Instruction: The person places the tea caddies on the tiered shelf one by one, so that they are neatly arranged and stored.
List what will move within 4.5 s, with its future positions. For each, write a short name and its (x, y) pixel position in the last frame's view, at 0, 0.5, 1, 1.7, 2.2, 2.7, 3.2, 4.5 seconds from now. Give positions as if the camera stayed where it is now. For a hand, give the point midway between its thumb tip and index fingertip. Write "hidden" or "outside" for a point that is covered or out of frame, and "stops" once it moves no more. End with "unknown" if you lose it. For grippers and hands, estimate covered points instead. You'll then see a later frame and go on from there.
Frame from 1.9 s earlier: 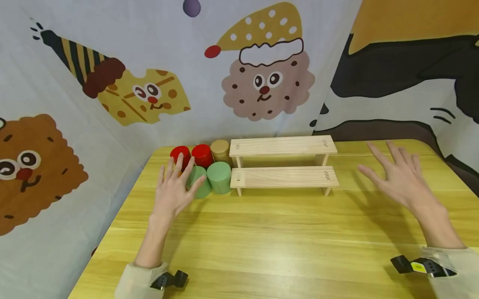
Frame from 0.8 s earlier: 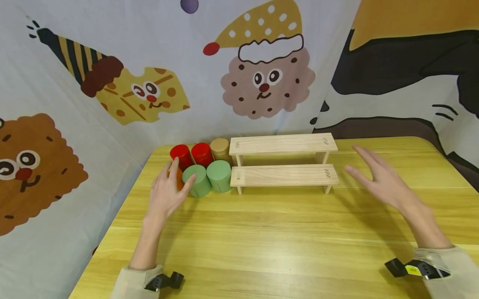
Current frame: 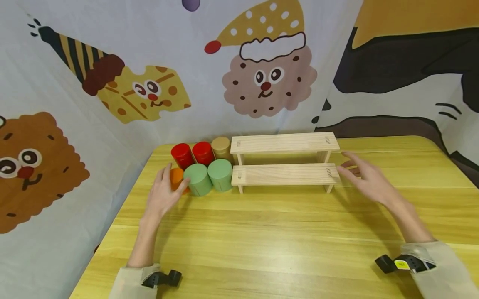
orange tea caddy: (178, 180) (178, 180) (178, 180) (175, 179) (165, 173) (166, 168) (184, 166) (233, 159)
left hand: (179, 171) (176, 172) (175, 175) (174, 173) (164, 167) (163, 161) (183, 158) (236, 151)
right hand: (344, 160) (337, 165) (334, 168) stops

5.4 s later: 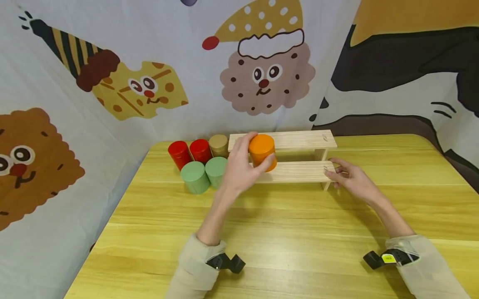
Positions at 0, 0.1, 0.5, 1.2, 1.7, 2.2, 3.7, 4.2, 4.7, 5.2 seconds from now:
orange tea caddy: (263, 153) (267, 153) (282, 154) (300, 156) (309, 158) (316, 162) stops
left hand: (266, 145) (270, 145) (286, 146) (305, 150) (316, 152) (322, 156) (321, 151) (315, 149) (305, 148) (289, 148)

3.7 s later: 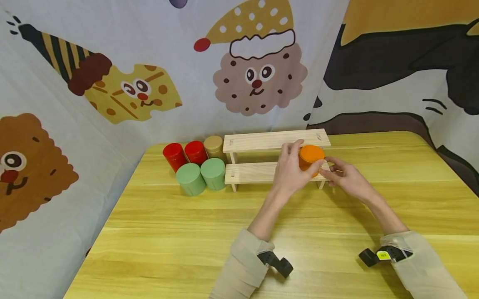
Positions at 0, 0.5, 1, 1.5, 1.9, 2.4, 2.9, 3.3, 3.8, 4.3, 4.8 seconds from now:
left hand: (315, 150) (309, 148) (298, 148) (283, 148) (270, 150) (254, 156) (232, 159) (220, 163) (205, 168) (193, 170) (191, 173)

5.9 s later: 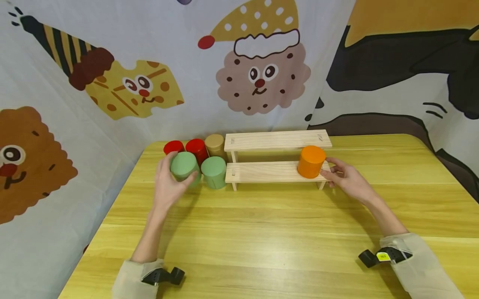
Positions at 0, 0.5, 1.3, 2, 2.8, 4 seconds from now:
green tea caddy: (186, 169) (187, 165) (212, 163) (233, 162) (259, 159) (282, 159)
left hand: (187, 163) (188, 160) (215, 157) (237, 156) (264, 153) (286, 153)

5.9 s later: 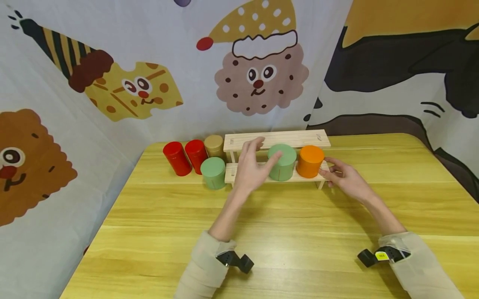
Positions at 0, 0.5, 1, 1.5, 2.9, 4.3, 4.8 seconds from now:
green tea caddy: (213, 173) (213, 173) (213, 173) (213, 173) (214, 172) (213, 165) (224, 163)
left hand: (274, 145) (259, 144) (244, 146) (230, 151) (216, 167) (215, 158) (227, 156)

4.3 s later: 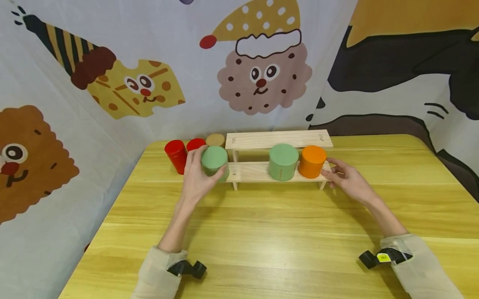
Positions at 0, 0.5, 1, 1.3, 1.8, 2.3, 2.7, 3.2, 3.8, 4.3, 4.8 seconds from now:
green tea caddy: (216, 164) (226, 162) (236, 161) (241, 161) (249, 161) stops
left hand: (217, 157) (229, 156) (238, 154) (243, 153) (252, 153) (255, 153) (255, 155) (254, 153) (241, 144) (219, 142) (194, 142)

